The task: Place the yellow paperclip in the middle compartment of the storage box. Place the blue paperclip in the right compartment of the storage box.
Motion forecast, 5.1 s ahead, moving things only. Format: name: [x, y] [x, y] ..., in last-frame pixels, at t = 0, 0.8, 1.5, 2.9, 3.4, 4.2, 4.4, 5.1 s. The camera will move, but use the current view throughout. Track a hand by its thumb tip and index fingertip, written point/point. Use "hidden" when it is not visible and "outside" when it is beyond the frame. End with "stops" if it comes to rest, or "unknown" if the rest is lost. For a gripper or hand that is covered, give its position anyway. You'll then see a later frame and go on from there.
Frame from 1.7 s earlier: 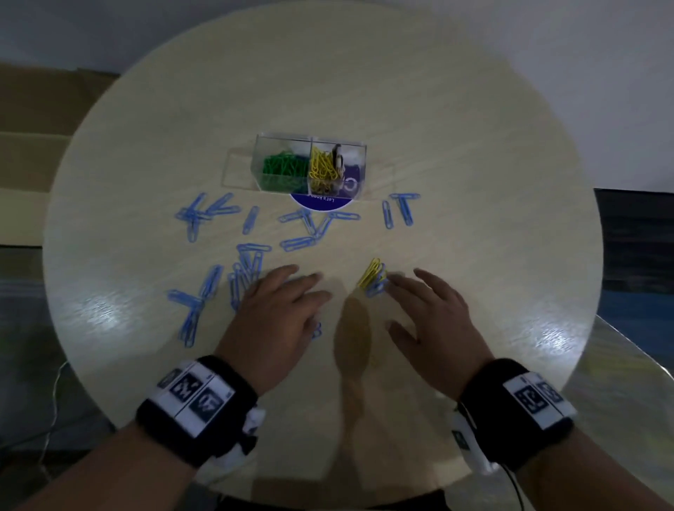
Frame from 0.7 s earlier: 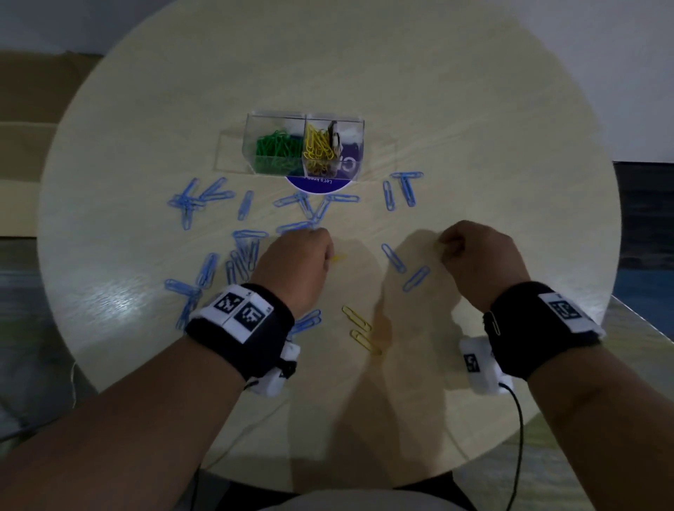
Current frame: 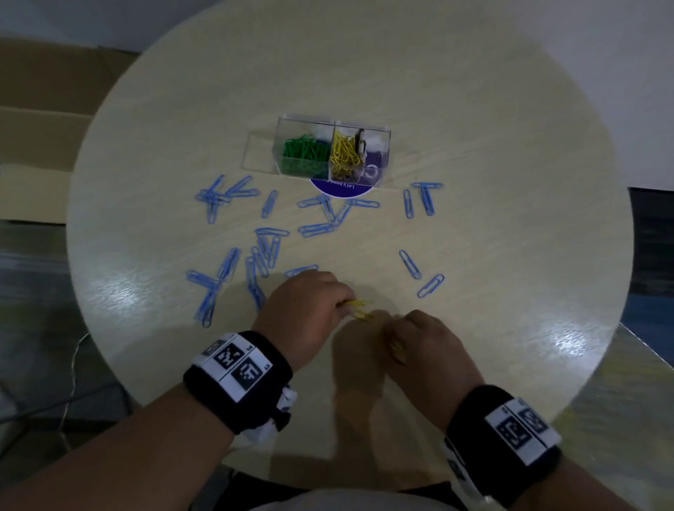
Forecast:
yellow paperclip: [355, 303] [344, 260] hidden hidden hidden hidden hidden hidden
yellow paperclip: [360, 314] [343, 259] hidden hidden hidden hidden hidden hidden
yellow paperclip: [397, 349] [390, 254] [383, 165] hidden hidden hidden hidden hidden
bunch of blue paperclips: [264, 253] [264, 253] hidden [295, 256] [296, 249] [288, 245] [292, 246] [367, 121]
bunch of blue paperclips: [335, 212] [335, 212] [335, 212] [330, 248] [333, 246] [338, 240] [346, 243] [387, 216]
left hand: [351, 312]/[347, 309] [347, 270]/[342, 264] [332, 126]/[333, 121] [267, 267]/[281, 243] [292, 261]/[290, 235] [291, 250]/[282, 235] [289, 246]/[283, 242] [363, 124]/[357, 130]
right hand: [388, 355]/[391, 349] [404, 336]/[400, 326] [390, 181]/[392, 170] [366, 271]/[351, 255] [350, 262]/[346, 243] [340, 256]/[341, 223] [353, 257]/[355, 248] [398, 239]/[393, 228]

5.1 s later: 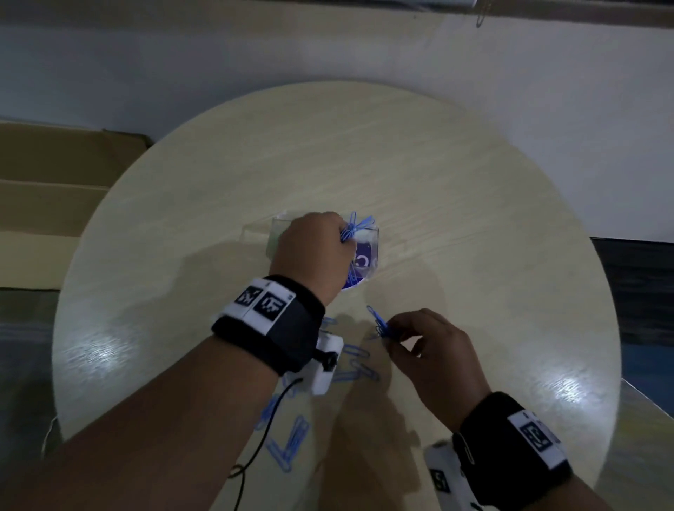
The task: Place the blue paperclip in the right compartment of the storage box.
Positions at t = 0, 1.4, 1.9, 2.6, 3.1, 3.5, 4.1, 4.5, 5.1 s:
bunch of blue paperclips: [356, 227] [365, 250] stops
small bunch of blue paperclips: hidden hidden [253, 382] [317, 275] hidden hidden hidden hidden hidden
small bunch of blue paperclips: hidden [372, 302] [362, 321] [399, 324] [404, 258] [366, 246] hidden hidden hidden
small bunch of blue paperclips: hidden [316, 318] [316, 318] [316, 318] [316, 318] [316, 318] [316, 318] [316, 328] [334, 282]
small bunch of blue paperclips: hidden [357, 361] [357, 361] [357, 361] [357, 361] [357, 361] [357, 361] [360, 361] [386, 341]
left hand: [353, 236]/[347, 239] [287, 401]/[286, 353] [269, 395]/[257, 374] [327, 285]/[329, 273] [344, 218]/[350, 210] [341, 273]/[343, 246] [304, 303]/[308, 294] [294, 333]/[295, 327] [332, 291]/[328, 290]
right hand: [391, 345]/[386, 335] [369, 320]/[376, 283] [360, 336]/[363, 311] [398, 339]/[394, 330] [401, 270]/[405, 259] [367, 248]/[375, 238] [365, 367]/[359, 333] [374, 377]/[369, 369] [395, 355]/[395, 350]

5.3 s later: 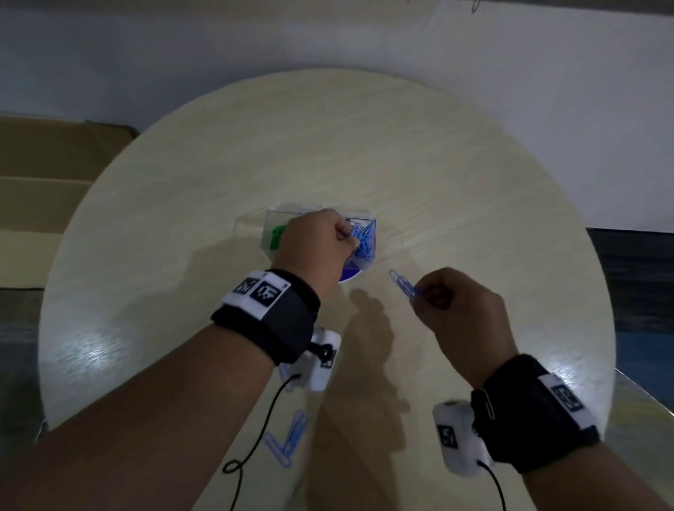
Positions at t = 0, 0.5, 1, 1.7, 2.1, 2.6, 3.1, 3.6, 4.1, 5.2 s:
small bunch of blue paperclips: [402, 283] [368, 236] [361, 238] [357, 236] [356, 234] hidden hidden hidden hidden hidden
small bunch of blue paperclips: [316, 359] [316, 359] [316, 359] [316, 359] [316, 359] [334, 346] [335, 377] [340, 405] [302, 436] [381, 386]
blue paperclip: [277, 449] [277, 449] [277, 449] [277, 449] [273, 447] [276, 401] [258, 393] [239, 387] [271, 363] [357, 225]
blue paperclip: [276, 373] [276, 373] [276, 373] [276, 373] [276, 373] [276, 373] [276, 373] [276, 373] [266, 366] [357, 224]
pair of blue paperclips: [295, 433] [295, 433] [295, 433] [295, 433] [295, 433] [295, 433] [295, 433] [295, 433] [298, 439] [381, 385]
left hand: [354, 241]/[349, 239] [298, 218]/[305, 223] [266, 242]/[273, 243] [249, 338]/[254, 337] [257, 465]/[269, 447] [268, 398]/[291, 376] [242, 409]/[256, 383] [233, 402]/[236, 384] [256, 378]/[272, 355] [357, 229]/[354, 221]
right hand: [414, 303]/[418, 299] [369, 237]/[378, 235] [368, 227]/[363, 224] [363, 230]/[366, 231] [359, 237]/[360, 228] [344, 357]/[333, 345] [333, 417]/[333, 376] [346, 416]/[342, 411] [321, 444]/[304, 445] [387, 407]/[382, 397]

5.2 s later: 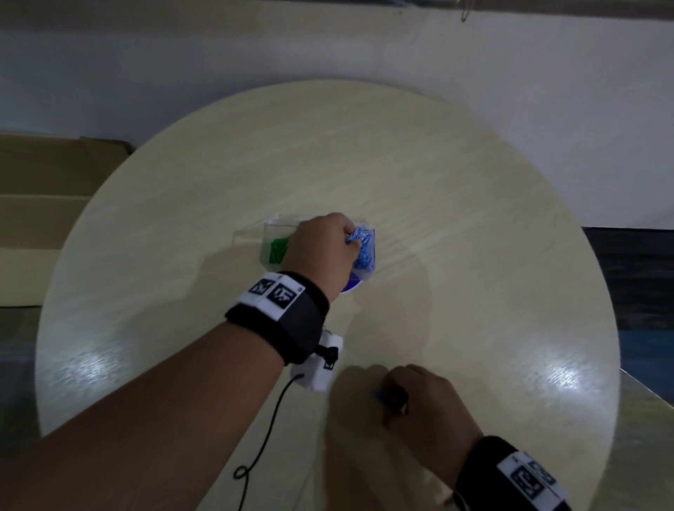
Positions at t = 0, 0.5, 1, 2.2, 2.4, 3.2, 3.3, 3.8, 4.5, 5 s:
small bunch of blue paperclips: [385, 398] [382, 243] [356, 240] [360, 242] hidden hidden hidden hidden hidden hidden
pair of blue paperclips: [385, 398] [382, 243] [356, 240] [360, 242] hidden hidden hidden hidden hidden hidden
blue paperclip: hidden hidden hidden hidden hidden hidden [344, 298] [339, 300] [328, 302] [355, 231]
left hand: [356, 240]/[352, 233] [292, 218]/[301, 215] [246, 247]/[254, 248] [253, 218]/[259, 220] [253, 210]/[256, 234] [267, 220]/[271, 202] [277, 239]/[276, 210] [330, 276]/[340, 231] [321, 199]/[329, 207] [319, 195]/[330, 206]
right hand: [392, 421]/[387, 411] [381, 259]/[387, 249] [355, 242]/[359, 223] [352, 242]/[360, 238] [388, 214]/[390, 230] [362, 249]/[369, 228] [362, 250]/[370, 227] [349, 302]/[345, 301] [335, 305]/[329, 300] [364, 234]/[366, 242]

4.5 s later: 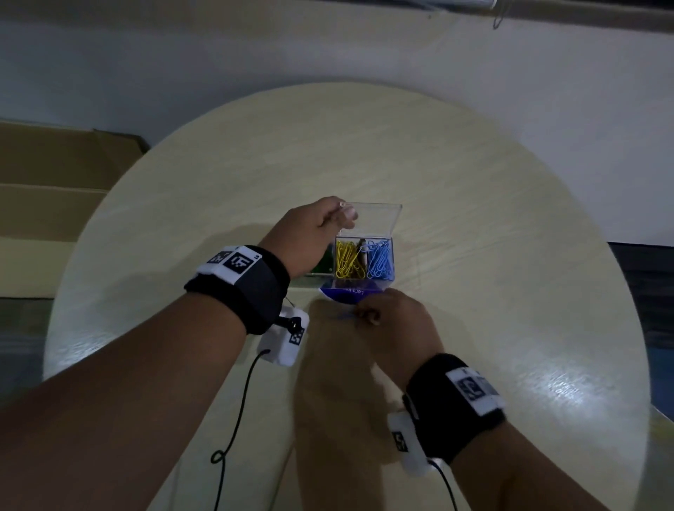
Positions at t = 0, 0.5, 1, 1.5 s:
blue paperclip: [351, 314] [382, 242] [380, 260] hidden
left hand: [351, 207]/[356, 215] [349, 203]/[357, 214] [350, 209]/[359, 207] [348, 275]/[353, 255]
right hand: [358, 318]/[351, 312] [391, 245]/[394, 254] [379, 260]/[380, 256] [403, 261]/[402, 248]

